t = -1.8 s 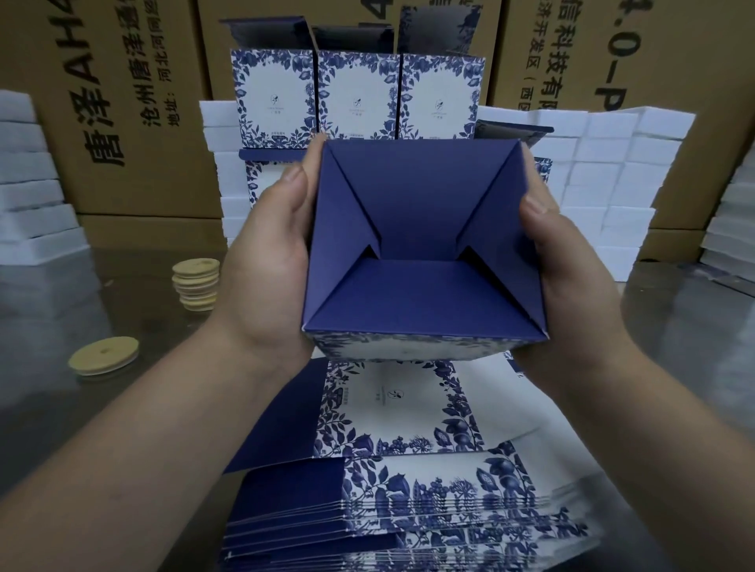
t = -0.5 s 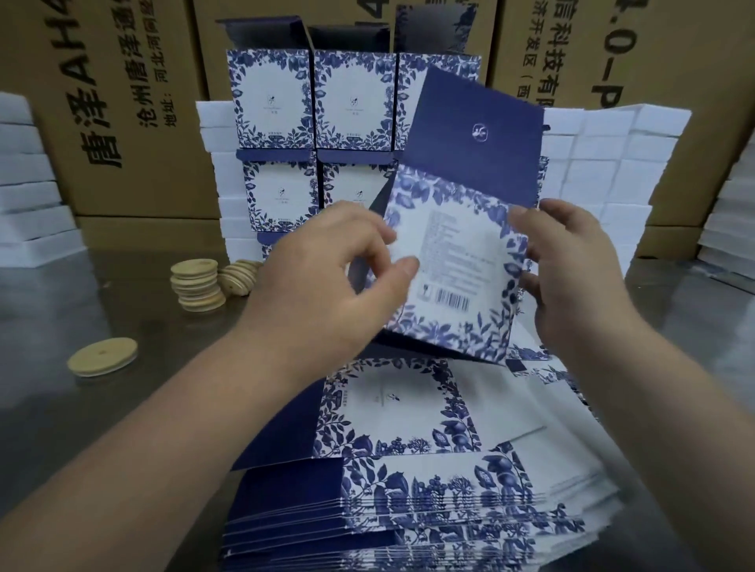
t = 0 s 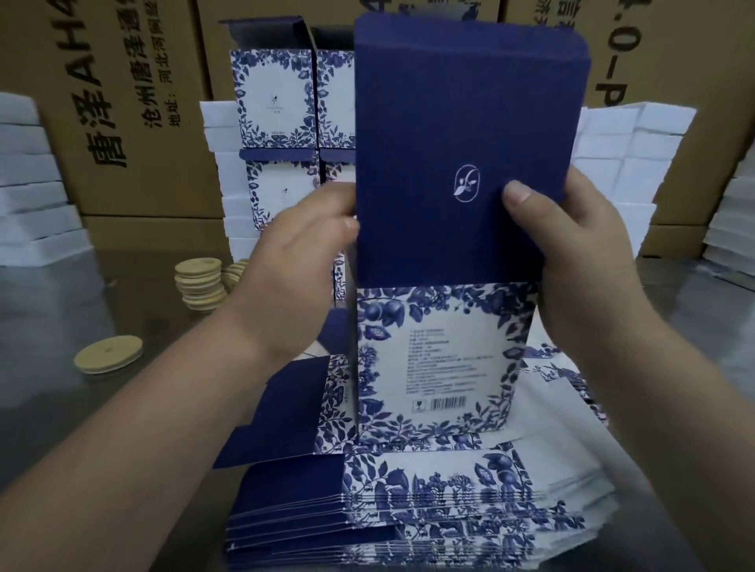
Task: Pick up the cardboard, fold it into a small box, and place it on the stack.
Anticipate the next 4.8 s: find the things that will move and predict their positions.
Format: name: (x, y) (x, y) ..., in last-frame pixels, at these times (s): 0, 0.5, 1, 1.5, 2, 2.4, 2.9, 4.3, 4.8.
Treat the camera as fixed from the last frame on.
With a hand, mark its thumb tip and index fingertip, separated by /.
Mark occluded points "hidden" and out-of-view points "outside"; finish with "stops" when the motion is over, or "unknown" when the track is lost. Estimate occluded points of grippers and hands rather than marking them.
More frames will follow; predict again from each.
navy and white floral cardboard box: (446, 318) hidden hidden hidden hidden hidden hidden (407, 319) (410, 318)

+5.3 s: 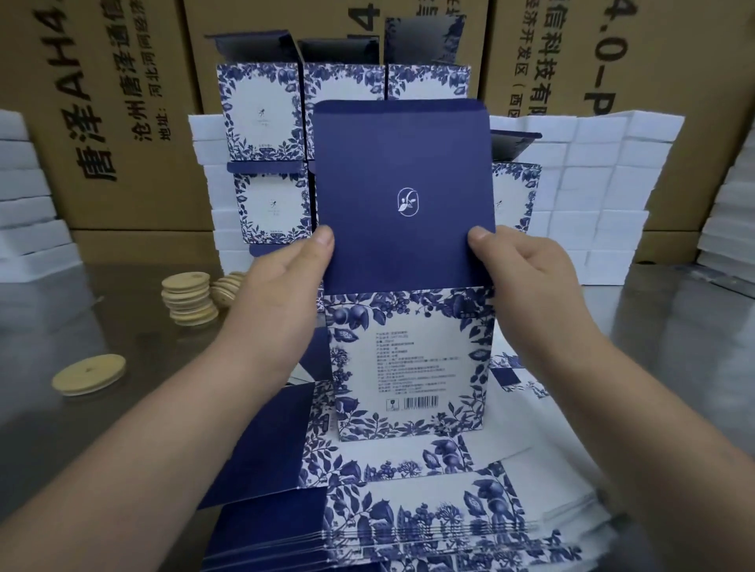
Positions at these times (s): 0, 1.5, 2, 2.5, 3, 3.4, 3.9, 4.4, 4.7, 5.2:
navy and white floral cardboard box: (408, 330) (411, 345) (410, 353) (411, 352) (410, 355) (414, 348) (414, 349) (413, 345) (408, 338) (387, 337)
left hand: (332, 220)/(386, 240) (353, 256)/(371, 269) (396, 312)/(410, 278) (398, 305)/(417, 292) (403, 307)/(422, 293) (373, 296)/(398, 281) (366, 295)/(383, 292) (366, 290)/(381, 273) (325, 264)/(329, 265) (302, 246)/(358, 268)
right hand: (470, 226)/(457, 273) (470, 261)/(447, 263) (401, 301)/(396, 282) (417, 290)/(419, 288) (395, 304)/(395, 305) (449, 302)/(445, 291) (456, 305)/(455, 301) (497, 272)/(472, 239) (472, 285)/(454, 252) (473, 340)/(449, 224)

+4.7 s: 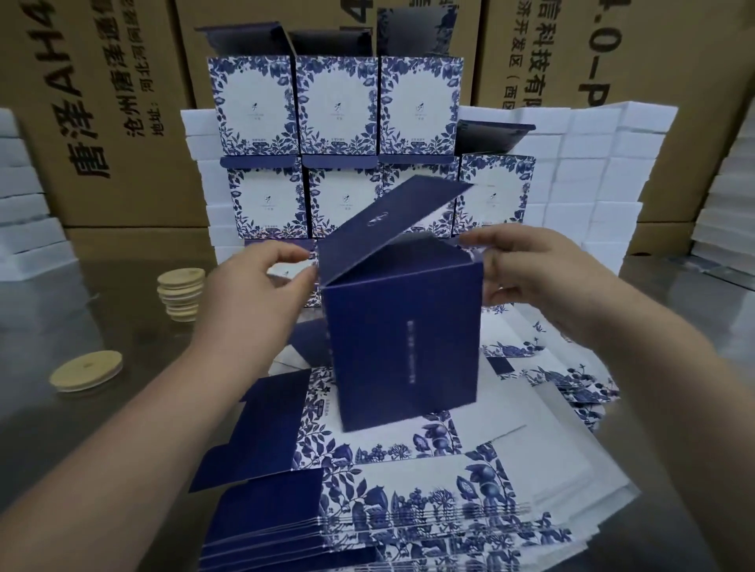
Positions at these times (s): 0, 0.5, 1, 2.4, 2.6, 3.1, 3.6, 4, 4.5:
navy and white floral cardboard box: (401, 328) (379, 326) (374, 325) hidden (489, 104) (471, 81) stops
navy and white floral cardboard box: (377, 422) (377, 422) (377, 422) (377, 422) (377, 422) (352, 399) (357, 361) (340, 195) (392, 201)
left hand: (318, 257)/(322, 258) (295, 239)/(352, 260) (284, 245)/(343, 292) unknown
right hand: (465, 276)/(447, 244) (464, 329)/(442, 216) (433, 328)/(440, 210) unknown

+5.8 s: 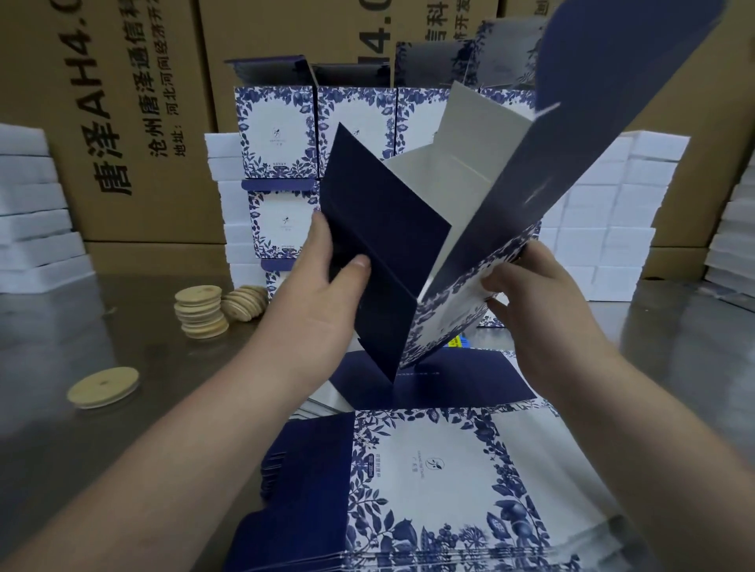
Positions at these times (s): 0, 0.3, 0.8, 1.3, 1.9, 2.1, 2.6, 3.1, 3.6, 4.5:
navy and white floral cardboard box: (431, 259) (439, 260) (429, 262) (432, 264) (413, 262) (399, 240) (401, 208) (410, 197) (432, 205) (482, 199)
left hand: (366, 250)/(368, 205) (439, 310)/(383, 202) (411, 271)/(338, 180) (415, 295)/(363, 186) (383, 249)/(347, 194) (333, 207)/(317, 200) (258, 221)/(265, 227) (277, 241)/(287, 248) (299, 252)/(317, 262) (309, 251)/(278, 213)
right hand: (479, 279)/(473, 255) (479, 278)/(470, 253) (459, 279)/(439, 237) (462, 279)/(446, 230) (468, 272)/(448, 216) (491, 241)/(499, 185) (528, 246)/(526, 263) (507, 251)/(531, 245) (497, 244)/(487, 247) (504, 229)/(520, 188)

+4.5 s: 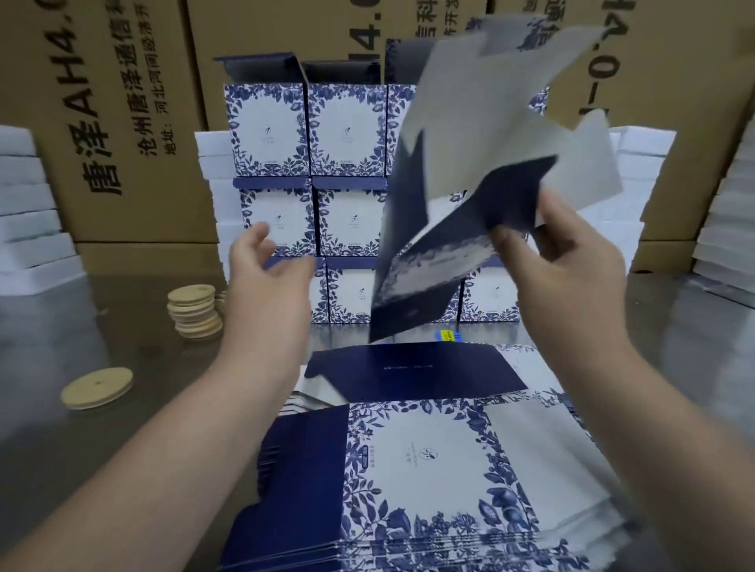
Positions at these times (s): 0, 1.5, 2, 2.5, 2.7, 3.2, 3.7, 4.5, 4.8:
navy and white floral cardboard box: (472, 195) (432, 278) (449, 318) (469, 289) (433, 254) (412, 247) (425, 248) (408, 247) (406, 248)
left hand: (300, 248)/(269, 211) (335, 218)/(355, 182) (376, 327)/(419, 336) (393, 305)/(435, 267) (362, 263)/(400, 305) (344, 255)/(370, 234) (359, 274)/(405, 258) (342, 250)/(353, 211) (360, 268)/(286, 171)
right hand: (492, 224)/(508, 183) (500, 269)/(431, 242) (502, 269)/(438, 264) (498, 217)/(474, 215) (602, 155)/(580, 143) (459, 245)/(429, 246) (451, 251)/(436, 208) (447, 262)/(434, 205) (450, 258)/(479, 194)

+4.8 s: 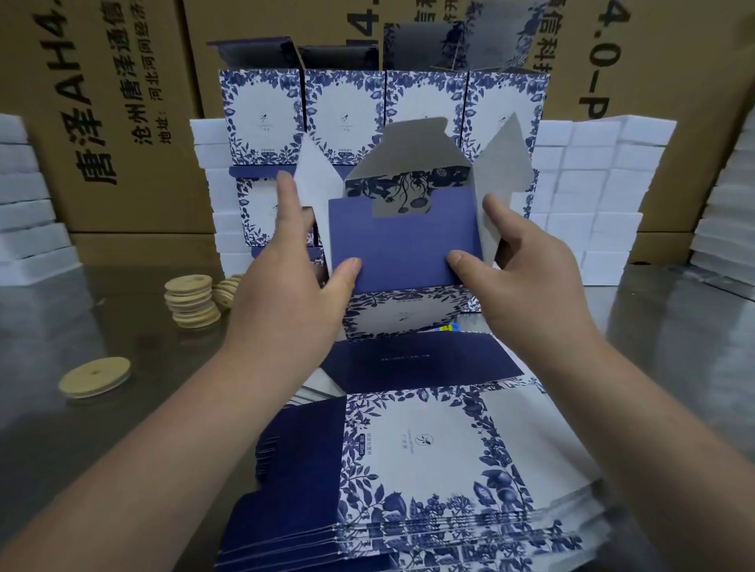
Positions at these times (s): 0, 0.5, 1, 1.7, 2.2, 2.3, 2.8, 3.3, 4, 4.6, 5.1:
navy and white floral cardboard box: (405, 236) (393, 248) (406, 278) (424, 283) (433, 301) (431, 302) (411, 314) (410, 304) stops
left hand: (358, 256)/(283, 156) (351, 258)/(337, 220) (327, 265)/(329, 195) (348, 289)/(379, 189) (376, 280)/(420, 276) (386, 277)/(410, 271) (380, 287)/(406, 250) (363, 257)/(367, 209) (364, 279)/(346, 203) (357, 275)/(382, 244) (386, 293)/(388, 248)
right hand: (448, 246)/(478, 181) (459, 251)/(468, 189) (490, 231)/(507, 215) (488, 227)/(457, 196) (509, 243)/(504, 161) (505, 245)/(505, 163) (493, 250)/(469, 181) (448, 251)/(490, 166) (436, 274)/(451, 199) (435, 273)/(439, 236) (436, 286)/(432, 226)

